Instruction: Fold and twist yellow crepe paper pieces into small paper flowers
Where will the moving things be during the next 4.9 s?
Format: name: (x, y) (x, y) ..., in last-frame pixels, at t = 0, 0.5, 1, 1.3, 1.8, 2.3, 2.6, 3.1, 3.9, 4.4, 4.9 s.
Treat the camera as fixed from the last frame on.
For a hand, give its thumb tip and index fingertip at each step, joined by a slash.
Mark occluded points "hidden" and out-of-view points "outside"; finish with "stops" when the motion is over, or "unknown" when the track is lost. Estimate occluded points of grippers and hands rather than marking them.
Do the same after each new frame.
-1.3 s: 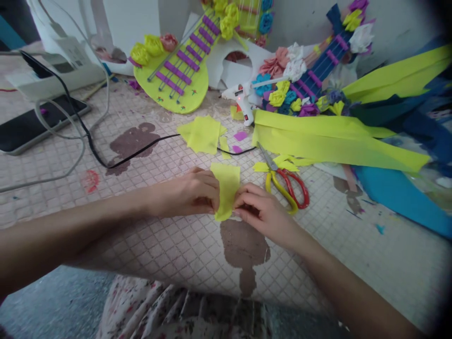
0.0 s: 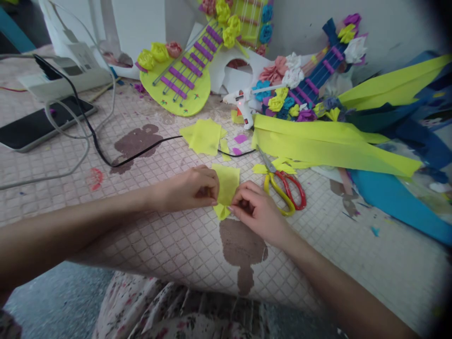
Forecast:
left hand: (216, 201)/(213, 203) (215, 199)/(209, 202) (213, 199)/(208, 202) (213, 199)/(209, 202) (214, 200)/(209, 201) (214, 200)/(209, 201) (214, 200)/(208, 202) (217, 200)/(218, 201) (217, 217)/(218, 203) (216, 207)/(222, 199) (213, 208)/(210, 210)
right hand: (232, 208)/(236, 210) (232, 206)/(234, 208) (232, 206)/(235, 208) (232, 206)/(235, 208) (232, 206)/(232, 206) (232, 204)/(233, 207) (232, 205)/(232, 207) (232, 204)/(229, 207) (226, 218)/(228, 206) (232, 208)/(230, 201) (238, 212)/(236, 213)

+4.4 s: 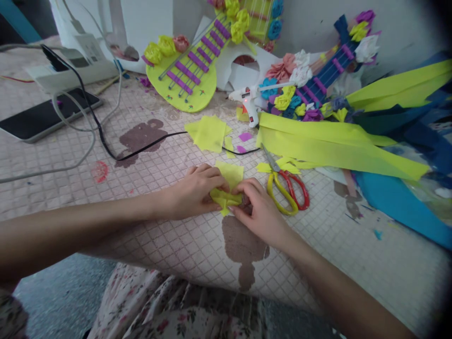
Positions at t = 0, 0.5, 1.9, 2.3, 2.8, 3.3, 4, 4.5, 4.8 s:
left hand: (220, 204)/(225, 196) (217, 205)/(213, 206) (219, 200)/(220, 197) (220, 200)/(220, 202) (224, 211)/(221, 201) (221, 210)/(220, 202) (230, 208)/(229, 211) (226, 206)/(227, 209) (220, 176)/(221, 173)
right hand: (235, 206)/(233, 199) (241, 210)/(239, 210) (234, 203)/(235, 202) (234, 203)/(233, 205) (232, 209)/(232, 204) (225, 209)/(231, 203) (227, 213)/(232, 201) (249, 197)/(242, 196) (247, 192)/(245, 190)

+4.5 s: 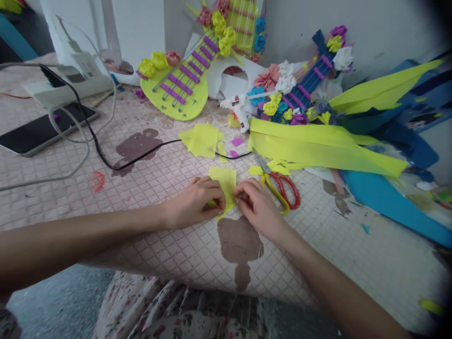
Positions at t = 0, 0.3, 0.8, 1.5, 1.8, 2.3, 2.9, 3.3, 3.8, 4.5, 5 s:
small yellow crepe paper square: (227, 189) (222, 191) (221, 192) (227, 211) (237, 185) (234, 206) (225, 197) (227, 195) (230, 187) (229, 193) (229, 189)
left hand: (220, 209)/(222, 212) (213, 181)/(215, 177) (214, 185)/(216, 166) (225, 197)/(223, 194) (227, 208)/(232, 190) (217, 208)/(207, 206) (218, 175)/(217, 175) (200, 195)/(225, 189) (216, 225)/(232, 197) (219, 205)/(215, 207) (220, 202)/(220, 203)
right hand: (242, 200)/(236, 199) (240, 194)/(238, 193) (239, 194)/(235, 183) (236, 195)/(239, 187) (249, 185)/(251, 185) (246, 189)/(247, 177) (239, 195)/(235, 191) (242, 202)/(235, 190) (242, 199)/(240, 200) (239, 211)/(237, 213) (236, 206)/(236, 209)

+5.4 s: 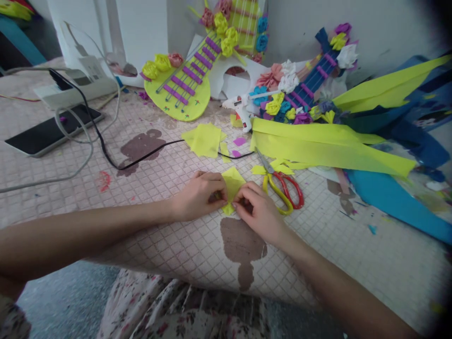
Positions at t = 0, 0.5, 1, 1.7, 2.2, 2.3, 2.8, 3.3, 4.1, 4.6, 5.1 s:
left hand: (224, 201)/(224, 202) (224, 200)/(224, 198) (223, 199)/(223, 200) (224, 202)/(224, 202) (228, 215)/(225, 200) (228, 219)/(225, 200) (224, 200)/(222, 201) stops
right hand: (238, 204)/(237, 206) (236, 205)/(237, 207) (237, 204)/(237, 206) (237, 203)/(234, 205) (233, 211)/(233, 205) (232, 212)/(234, 204) (239, 204)/(237, 205) stops

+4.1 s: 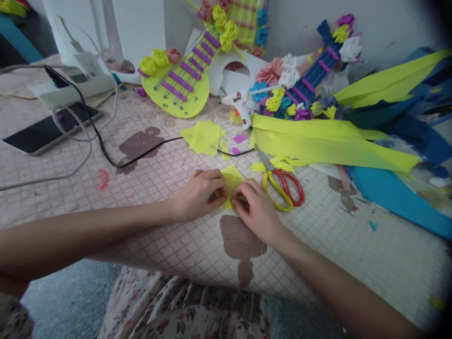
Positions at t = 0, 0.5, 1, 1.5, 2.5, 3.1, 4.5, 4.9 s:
left hand: (223, 197)/(224, 198) (222, 198)/(223, 196) (223, 199)/(225, 200) (225, 207)/(224, 200) (211, 186)/(216, 182) (229, 203)/(229, 201) (221, 198)/(224, 192) (216, 190)/(220, 192)
right hand: (237, 200)/(235, 201) (238, 200)/(237, 202) (237, 199)/(234, 201) (234, 206)/(233, 201) (228, 206)/(233, 201) (231, 207)/(234, 195) (241, 195)/(239, 183) (241, 195)/(239, 186)

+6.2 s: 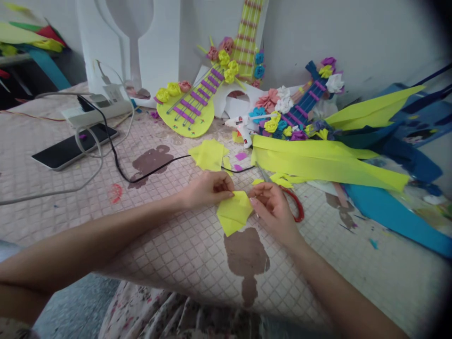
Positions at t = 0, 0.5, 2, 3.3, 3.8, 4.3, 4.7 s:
small yellow crepe paper square: (234, 212) (240, 203) (231, 198) stops
left hand: (234, 196)/(231, 194) (231, 213)/(232, 199) (216, 206)/(220, 204) (214, 206)/(218, 202) (217, 206)/(218, 203) (216, 202)/(215, 205) (215, 199)/(215, 203)
right hand: (252, 199)/(256, 191) (260, 197)/(265, 188) (248, 212)/(242, 208) (250, 212)/(239, 208) (249, 209)/(243, 211) (246, 209)/(245, 212) (247, 208)/(247, 211)

